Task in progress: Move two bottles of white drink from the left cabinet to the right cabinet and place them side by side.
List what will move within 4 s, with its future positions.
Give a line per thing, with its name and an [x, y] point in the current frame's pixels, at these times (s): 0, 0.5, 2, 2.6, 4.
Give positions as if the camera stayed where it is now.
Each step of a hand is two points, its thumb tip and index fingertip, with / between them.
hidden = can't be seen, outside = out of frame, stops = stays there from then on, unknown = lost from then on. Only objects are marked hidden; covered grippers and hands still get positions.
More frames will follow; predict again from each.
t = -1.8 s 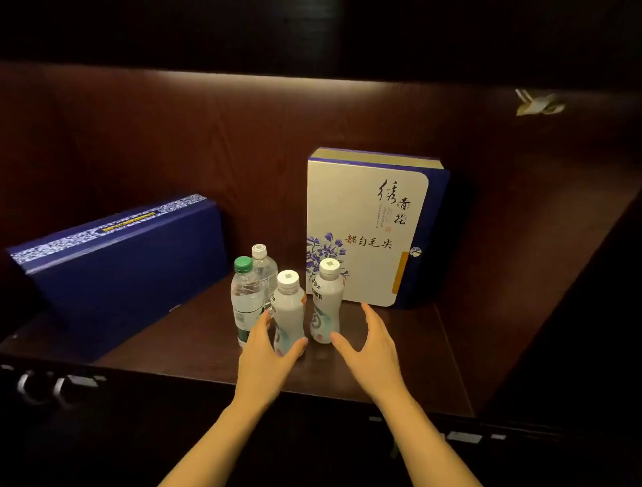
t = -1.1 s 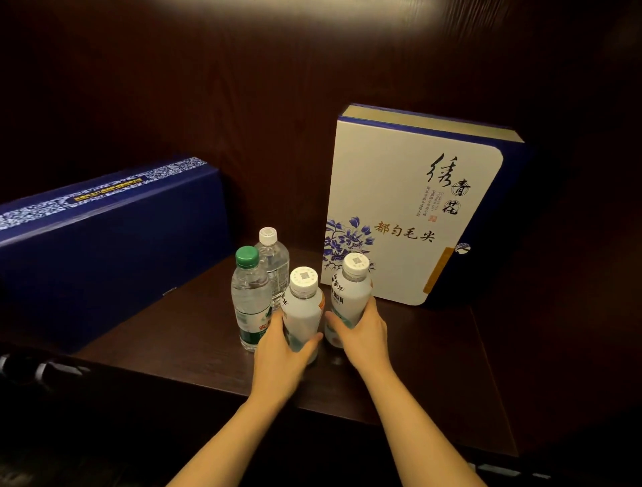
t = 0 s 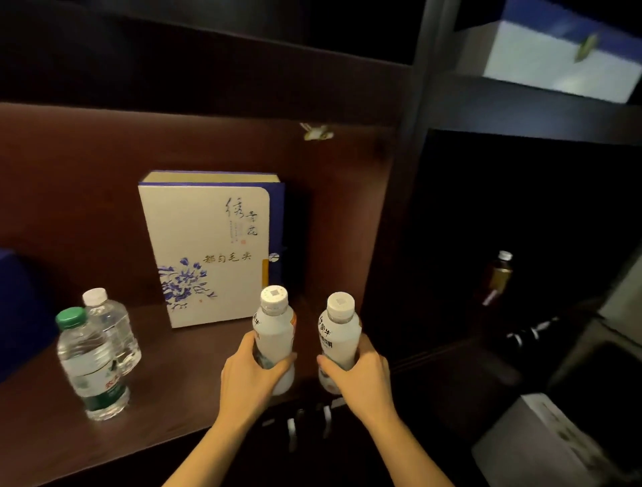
white drink bottle: [274, 337] [394, 350] [439, 277] [434, 282] [434, 283]
white drink bottle: [338, 341] [484, 375] [489, 282] [469, 279] [463, 278]
left hand: [296, 359]/[273, 333] [415, 377]/[389, 345] [457, 290]/[433, 276] [451, 289]/[426, 280] [460, 291]/[420, 277]
right hand: [319, 359]/[340, 333] [452, 385]/[484, 365] [478, 290]/[486, 282] [461, 289]/[464, 277] [480, 291]/[484, 271]

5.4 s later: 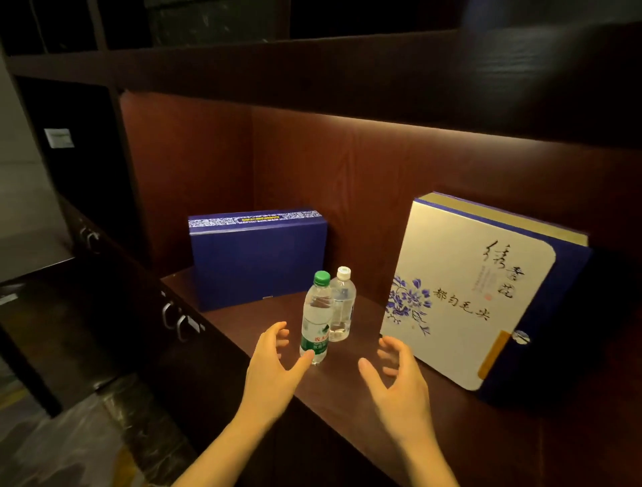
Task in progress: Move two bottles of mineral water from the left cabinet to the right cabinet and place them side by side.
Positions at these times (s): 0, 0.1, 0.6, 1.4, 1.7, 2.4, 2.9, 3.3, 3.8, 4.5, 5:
green-capped water bottle: [317, 318] [317, 318] [319, 314] [302, 323] [289, 345] outside outside outside outside outside outside
white-capped clear water bottle: [341, 304] [341, 304] [342, 298] [353, 320] [365, 358] outside outside outside outside outside outside
left hand: [313, 352]/[287, 320] [322, 341]/[290, 308] [337, 329]/[321, 300] [321, 343]/[304, 317] [311, 372]/[291, 335] outside outside outside outside outside outside
right hand: [360, 361]/[379, 336] [352, 340]/[373, 316] [323, 314]/[343, 296] [334, 333]/[356, 312] [339, 375]/[368, 345] outside outside outside outside outside outside

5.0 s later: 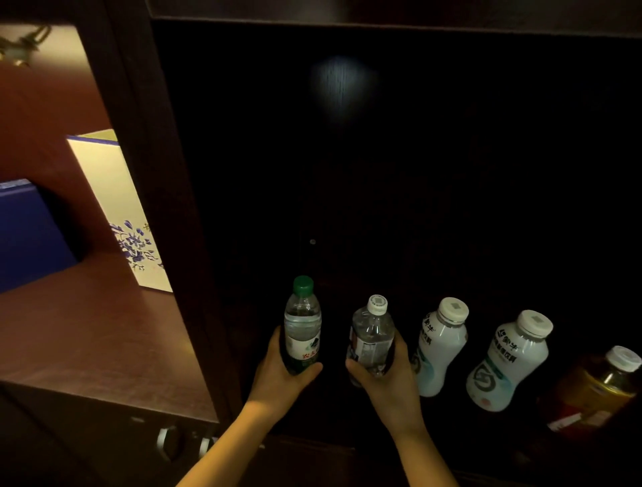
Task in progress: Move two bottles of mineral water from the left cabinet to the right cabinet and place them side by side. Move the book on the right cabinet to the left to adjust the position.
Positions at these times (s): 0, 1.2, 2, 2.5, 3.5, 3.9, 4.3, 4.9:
green-capped water bottle: [302, 326] [273, 348] [273, 348] hidden hidden hidden hidden hidden
white-capped clear water bottle: [370, 339] [356, 349] stops
cream and blue book-shaped box: [125, 213] [125, 213] [125, 213] [125, 213] [185, 218] [186, 232] [191, 244] [210, 251]
left hand: [322, 366]/[286, 323] outside outside [83, 242]/[88, 234] [110, 230]/[121, 239] [86, 244]/[100, 249] [64, 257]/[82, 263] [57, 261]/[77, 259]
right hand: [346, 366]/[380, 325] outside [66, 343]/[104, 312] [180, 260]/[226, 245] [194, 252]/[221, 251] [182, 268]/[210, 266] [167, 284]/[190, 278] [163, 285]/[183, 283]

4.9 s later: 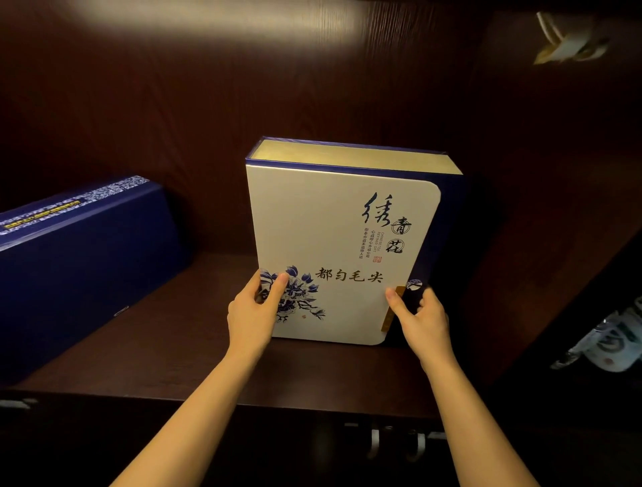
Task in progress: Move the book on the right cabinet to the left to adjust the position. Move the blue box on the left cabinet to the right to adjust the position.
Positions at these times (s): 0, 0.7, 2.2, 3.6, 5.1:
cream and blue book-shaped box: [349, 246] [332, 259] stops
blue box with patterned stripe: [85, 273] [85, 273] [85, 273] [13, 278] [54, 280]
left hand: [282, 273]/[279, 268] [257, 312]/[233, 281] outside outside outside
right hand: [387, 290]/[400, 286] [398, 328]/[445, 295] [90, 262]/[141, 234] [26, 207]/[61, 203] [75, 305]/[64, 280]

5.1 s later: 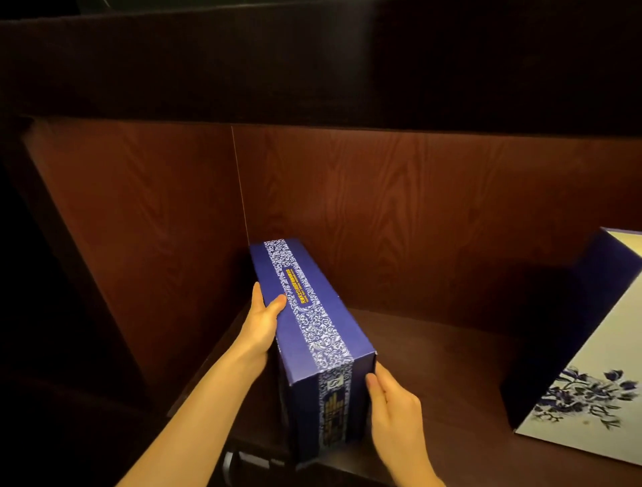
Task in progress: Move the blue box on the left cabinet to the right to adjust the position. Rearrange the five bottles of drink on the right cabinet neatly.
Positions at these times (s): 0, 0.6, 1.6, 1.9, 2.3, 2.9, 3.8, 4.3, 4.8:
blue box with patterned stripe: [313, 341] [350, 337] [337, 332] [326, 329] [319, 320] [316, 320] [286, 348] [286, 348] hidden
left hand: [284, 297]/[277, 281] [343, 306]/[295, 297] [264, 269]/[254, 278] [250, 281]/[238, 284] [242, 295]/[233, 290] [245, 298]/[231, 286] [339, 409]/[333, 353] outside unknown
right hand: [370, 379]/[363, 352] [438, 337]/[427, 333] [384, 394]/[426, 350] [391, 368]/[414, 328] [383, 345]/[396, 316] [380, 343]/[393, 311] outside/[573, 413] unknown

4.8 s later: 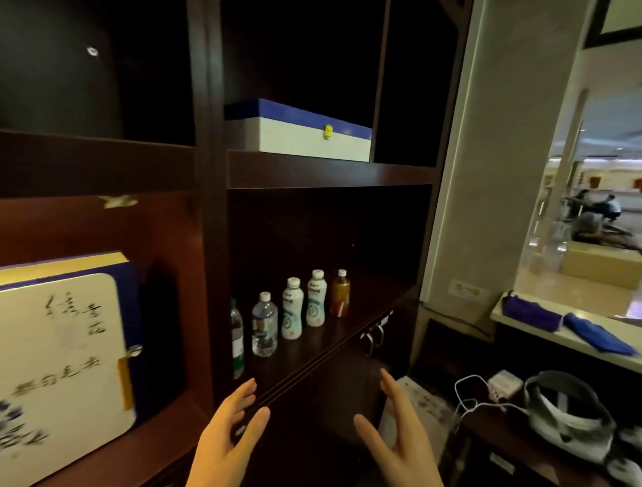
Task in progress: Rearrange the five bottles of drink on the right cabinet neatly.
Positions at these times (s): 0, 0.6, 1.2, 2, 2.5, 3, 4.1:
left hand: [266, 413]/[258, 378] [323, 328]/[312, 317] [334, 313]/[315, 303] [322, 319]/[308, 307] [325, 312]/[312, 304] [327, 308]/[309, 309] [317, 317]/[303, 317]
right hand: [355, 425]/[378, 370] [362, 333]/[374, 310] [358, 306]/[364, 289] [343, 306]/[341, 290] [340, 305]/[337, 291] [337, 302]/[335, 288] [344, 290]/[343, 275]

